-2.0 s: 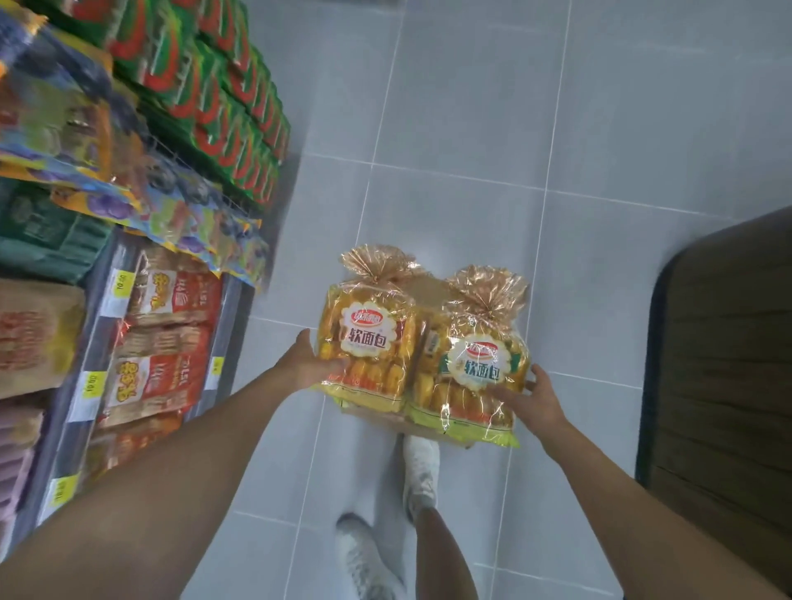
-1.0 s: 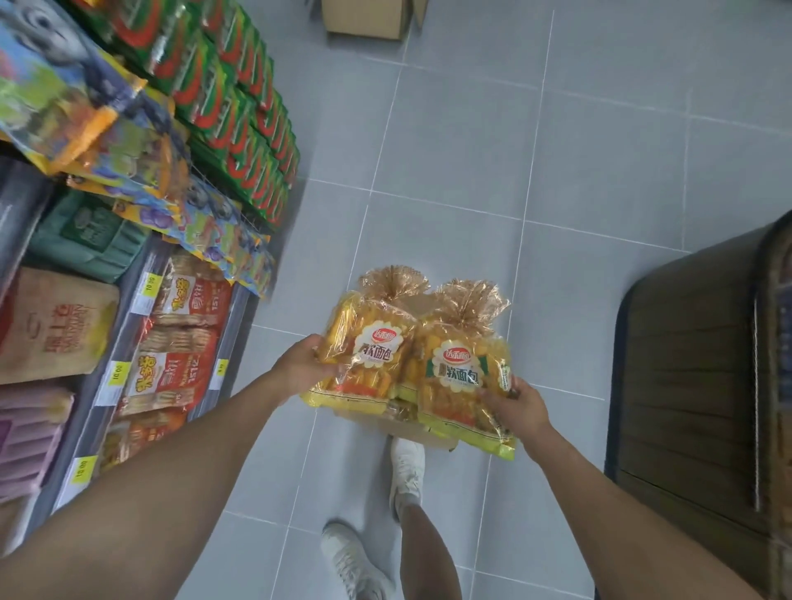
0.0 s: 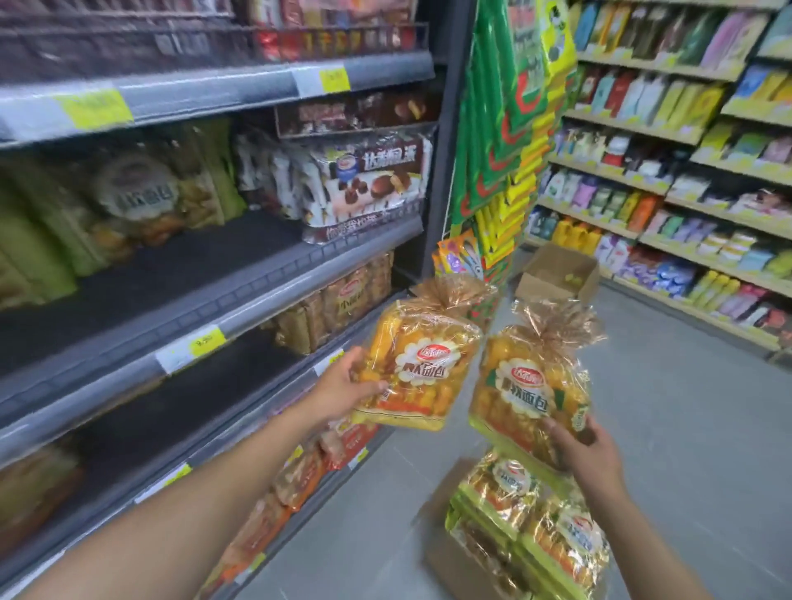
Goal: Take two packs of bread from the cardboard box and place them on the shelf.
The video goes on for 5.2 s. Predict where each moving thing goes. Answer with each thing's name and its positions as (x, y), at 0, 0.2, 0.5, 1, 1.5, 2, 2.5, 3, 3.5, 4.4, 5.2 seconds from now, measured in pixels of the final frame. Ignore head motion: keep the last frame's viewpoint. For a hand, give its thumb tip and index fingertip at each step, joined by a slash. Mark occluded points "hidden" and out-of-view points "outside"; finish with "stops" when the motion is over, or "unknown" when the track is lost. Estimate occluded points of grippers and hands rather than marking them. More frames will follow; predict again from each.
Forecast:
yellow-trimmed bread bag with gold top: (421, 361) (356, 345) (271, 343) (179, 379) (132, 443) (165, 523) (145, 548) (129, 546) (132, 554) (143, 520) (163, 448)
green-trimmed bread bag with gold top: (530, 396) (474, 352) (399, 321) (322, 318) (281, 351) (280, 393) (274, 359) (233, 361) (214, 335) (206, 348) (214, 366)
left hand: (385, 389)/(378, 363) (328, 377)/(314, 347) (246, 383)/(227, 352) (154, 437)/(127, 406) (115, 482)/(76, 453) (156, 553)/(124, 518) (134, 571)/(84, 544) (113, 572)/(75, 562) (125, 585)/(73, 562) (128, 554)/(84, 528) (130, 450)/(118, 450)
right hand: (541, 416)/(570, 411) (490, 371)/(521, 358) (418, 334)/(443, 312) (351, 329)/(351, 312) (300, 364)/(305, 349) (299, 428)/(301, 391) (294, 383)/(295, 361) (255, 377)/(257, 355) (234, 343)/(240, 327) (219, 373)/(201, 351) (190, 416)/(194, 401)

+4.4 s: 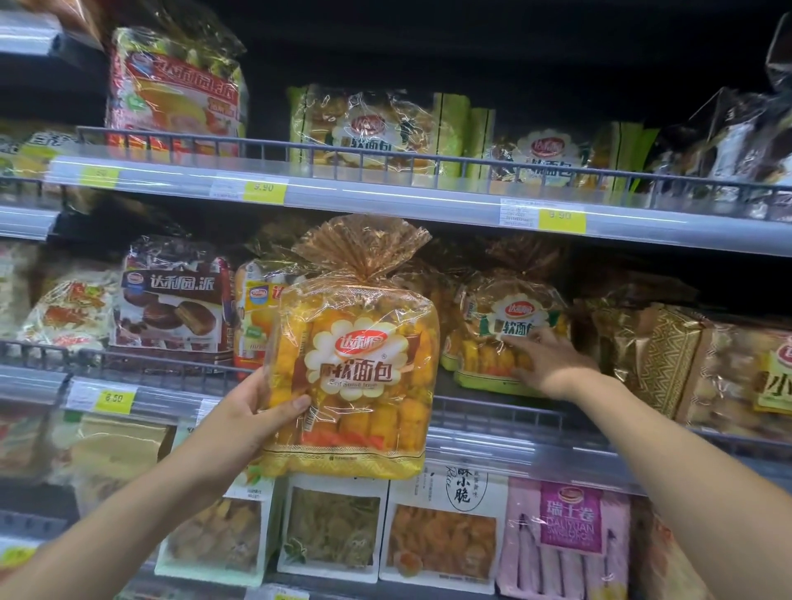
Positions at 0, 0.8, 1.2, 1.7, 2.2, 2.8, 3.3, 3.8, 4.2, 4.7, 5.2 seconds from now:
yellow-trimmed bread bag with gold top: (353, 365) (430, 331) (416, 311) (415, 316) (402, 315) (423, 319) stops
green-trimmed bread bag with gold top: (507, 332) (521, 323) stops
left hand: (306, 395)/(304, 356) (396, 311)/(380, 332) (383, 320)/(365, 324) (386, 366)/(392, 368) (382, 356)/(392, 327) (443, 359)/(442, 324) outside unknown
right hand: (506, 369)/(500, 335) (469, 329)/(473, 346) (451, 339)/(473, 316) (433, 370)/(426, 363) (428, 362)/(414, 338) (472, 361)/(473, 334) outside unknown

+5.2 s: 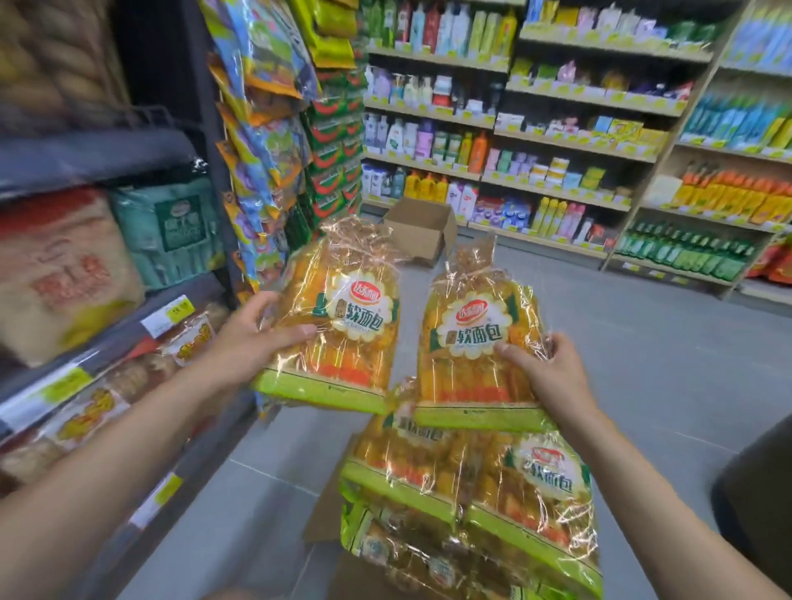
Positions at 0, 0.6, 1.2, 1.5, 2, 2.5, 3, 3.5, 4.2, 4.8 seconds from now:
green-trimmed bread bag with gold top: (337, 322) outside hidden hidden hidden hidden hidden hidden hidden hidden
green-trimmed bread bag with gold top: (479, 343) (215, 230) outside outside outside outside outside outside outside outside
left hand: (323, 324)/(302, 300) outside unknown
right hand: (497, 343)/(524, 340) (205, 218)/(253, 210) outside outside unknown

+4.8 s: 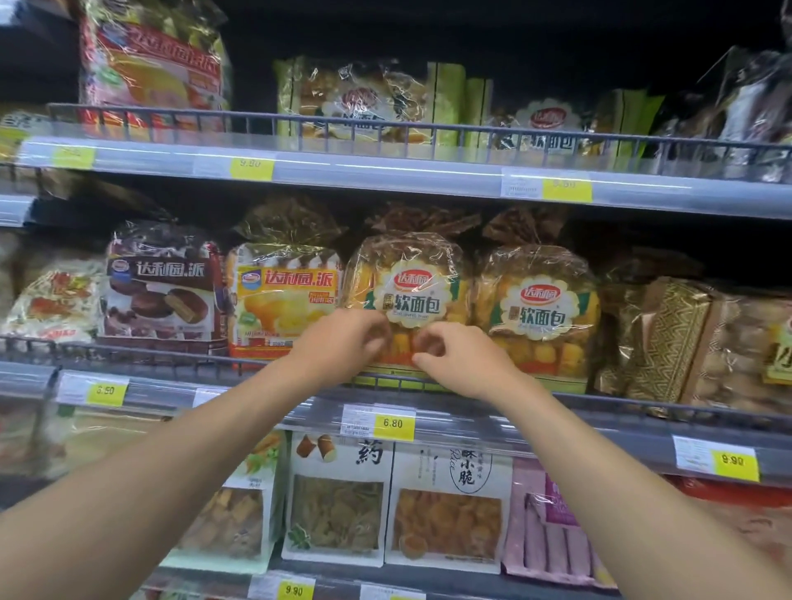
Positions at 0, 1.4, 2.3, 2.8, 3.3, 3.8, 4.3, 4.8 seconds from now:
green-trimmed bread bag with gold top: (407, 301) hidden hidden hidden hidden hidden (426, 302) (426, 302)
green-trimmed bread bag with gold top: hidden hidden hidden hidden hidden outside (712, 422) (451, 390)
green-trimmed bread bag with gold top: hidden hidden hidden hidden hidden hidden outside (600, 362)
left hand: (385, 337)/(389, 337) outside unknown
right hand: (411, 350)/(413, 346) outside unknown

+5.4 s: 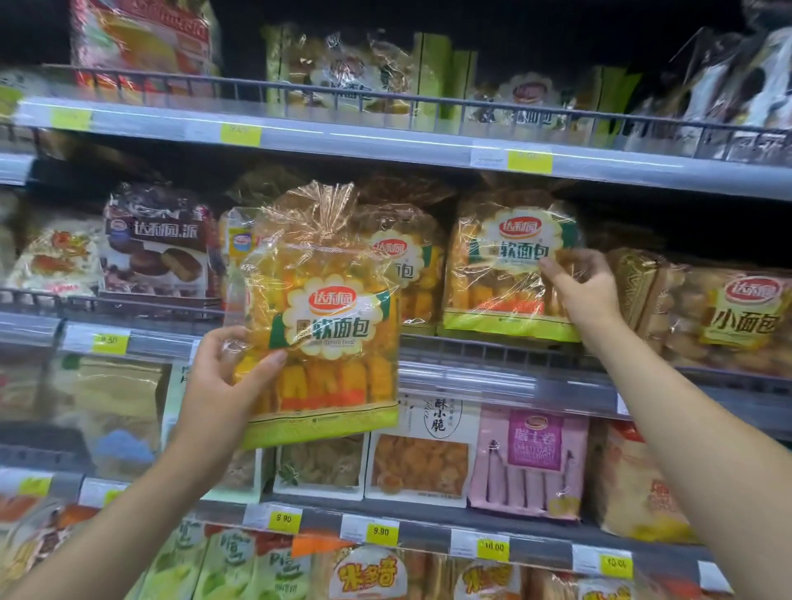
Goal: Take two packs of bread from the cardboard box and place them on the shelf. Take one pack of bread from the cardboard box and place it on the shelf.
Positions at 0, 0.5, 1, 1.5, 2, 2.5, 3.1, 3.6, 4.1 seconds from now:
green-trimmed bread bag with gold top: (319, 334) (305, 334) (309, 331) (361, 264) (369, 268) (377, 272) (385, 262) (405, 288) hidden
green-trimmed bread bag with gold top: (514, 260) (510, 283) (509, 286) (521, 285) (521, 285) (521, 285) (521, 285) (521, 285) hidden
left hand: (283, 356)/(262, 335) (278, 350)/(251, 332) (281, 339)/(259, 322) (326, 246)/(320, 247) (339, 273)/(318, 245) (352, 284)/(332, 262) (376, 319)/(379, 260) (566, 452)/(582, 389) outside
right hand: (539, 258)/(561, 254) (534, 291)/(560, 291) (544, 286)/(572, 268) (410, 283)/(438, 261) (413, 284)/(436, 260) (422, 298)/(445, 247) (412, 321)/(408, 284) (682, 517)/(674, 471) unknown

